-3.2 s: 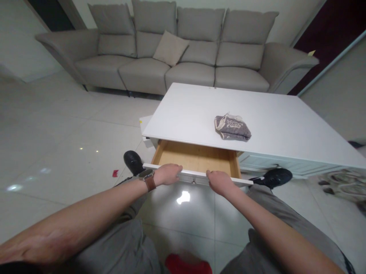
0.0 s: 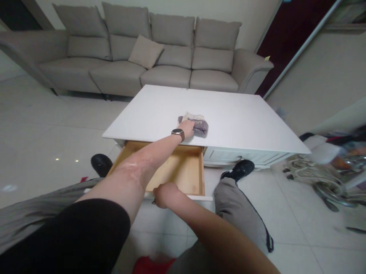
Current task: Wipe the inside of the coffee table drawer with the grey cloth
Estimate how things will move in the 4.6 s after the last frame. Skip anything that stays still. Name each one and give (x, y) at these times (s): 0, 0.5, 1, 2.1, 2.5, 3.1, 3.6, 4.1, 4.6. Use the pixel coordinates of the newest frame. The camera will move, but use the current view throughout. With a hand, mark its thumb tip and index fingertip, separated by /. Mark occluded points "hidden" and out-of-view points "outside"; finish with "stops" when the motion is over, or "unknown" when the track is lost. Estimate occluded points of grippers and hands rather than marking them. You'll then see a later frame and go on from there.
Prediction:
grey patterned cloth: (196, 126) (144, 143) (125, 165) (120, 162) (134, 160) (133, 151) (134, 161) (144, 170) (134, 153)
left hand: (194, 132)/(195, 127) (143, 139)/(141, 142) (131, 157)/(135, 161) (122, 166)/(142, 153) (136, 161)/(153, 148) (131, 161)/(145, 142) (143, 168)/(152, 157) (140, 180)/(155, 165) (137, 155)/(140, 151)
right hand: (158, 203)/(157, 198) (174, 177)/(171, 175) (136, 179)/(143, 156) (142, 146)/(152, 160) (150, 149)/(157, 164) (148, 164)/(147, 167) (148, 174)/(147, 172) (157, 173)/(158, 171) (168, 199)/(170, 184)

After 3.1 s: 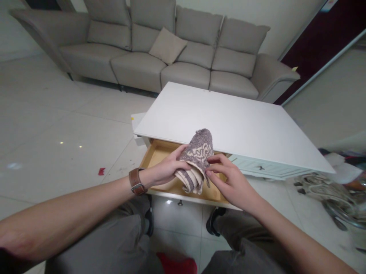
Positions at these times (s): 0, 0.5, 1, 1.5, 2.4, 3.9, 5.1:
grey patterned cloth: (196, 160) (191, 168) (198, 177) (172, 155) (179, 161) (165, 156) (210, 166)
left hand: (192, 169)/(195, 148) (196, 176)/(199, 163) (193, 187)/(203, 172) (175, 157)/(174, 153) (184, 174)/(186, 160) (165, 166)/(171, 153) (214, 170)/(214, 165)
right hand: (208, 173)/(204, 176) (200, 182)/(200, 180) (205, 181)/(203, 178) (202, 203)/(200, 189) (221, 185)/(218, 177) (224, 180)/(221, 178) (223, 180)/(220, 175)

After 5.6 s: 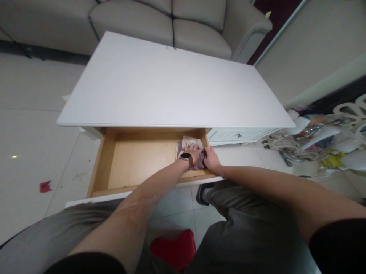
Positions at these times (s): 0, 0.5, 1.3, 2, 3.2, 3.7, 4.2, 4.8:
wooden drawer with white front: (152, 160) (153, 160) (162, 156) (162, 161) stops
grey patterned cloth: (192, 153) (189, 160) (134, 160) (134, 168) hidden (149, 139) (195, 139) (170, 141)
left hand: (197, 170)/(203, 151) (190, 175)/(196, 155) (135, 176)/(143, 152) (131, 185)/(143, 161) unknown

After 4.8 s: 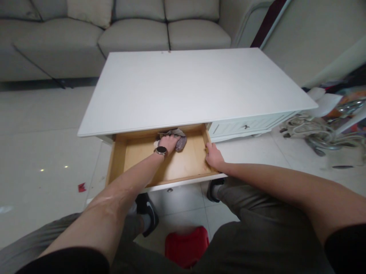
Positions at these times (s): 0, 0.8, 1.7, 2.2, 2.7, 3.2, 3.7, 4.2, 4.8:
wooden drawer with white front: (163, 158) (164, 157) (166, 155) (165, 155) (167, 156) (168, 160) (157, 162) (153, 163) (152, 161)
grey patterned cloth: (172, 140) (145, 143) (208, 143) (215, 162) (170, 153) (165, 158) (158, 156) (136, 150) (91, 184)
left hand: (176, 143)/(180, 137) (152, 148)/(151, 142) (207, 146)/(213, 138) (213, 168)/(220, 164) (172, 165)/(179, 151) (170, 188)/(170, 181) (147, 198)/(155, 192) (140, 196)/(150, 191) (138, 197)/(151, 191)
right hand: (210, 154)/(205, 148) (209, 152)/(205, 142) (206, 152)/(205, 149) (209, 159)/(208, 146) (211, 151)/(208, 147) (201, 145)/(201, 146) (167, 173)/(157, 155) (146, 148)/(141, 138) (125, 181)/(107, 181)

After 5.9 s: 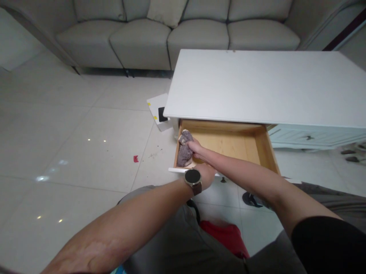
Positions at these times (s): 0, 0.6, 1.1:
grey patterned cloth: (185, 149) (211, 140) (195, 141)
right hand: (185, 145)/(184, 138) (212, 151)/(203, 142) (193, 152)/(186, 144)

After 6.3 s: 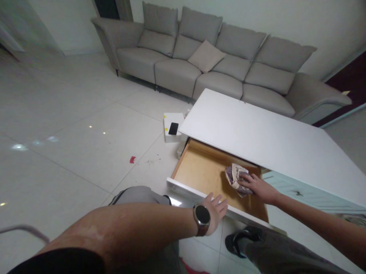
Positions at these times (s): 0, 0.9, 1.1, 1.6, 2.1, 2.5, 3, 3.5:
grey patterned cloth: (238, 180) (194, 158) (205, 162) (234, 177) (193, 161) (228, 172) (235, 192) (187, 170)
right hand: (251, 192)/(236, 184) (193, 167)/(188, 159) (206, 172)/(202, 164) (231, 186)/(228, 176) (191, 170)/(189, 161) (226, 181)/(223, 170) (238, 205)/(230, 194) (189, 179)/(182, 173)

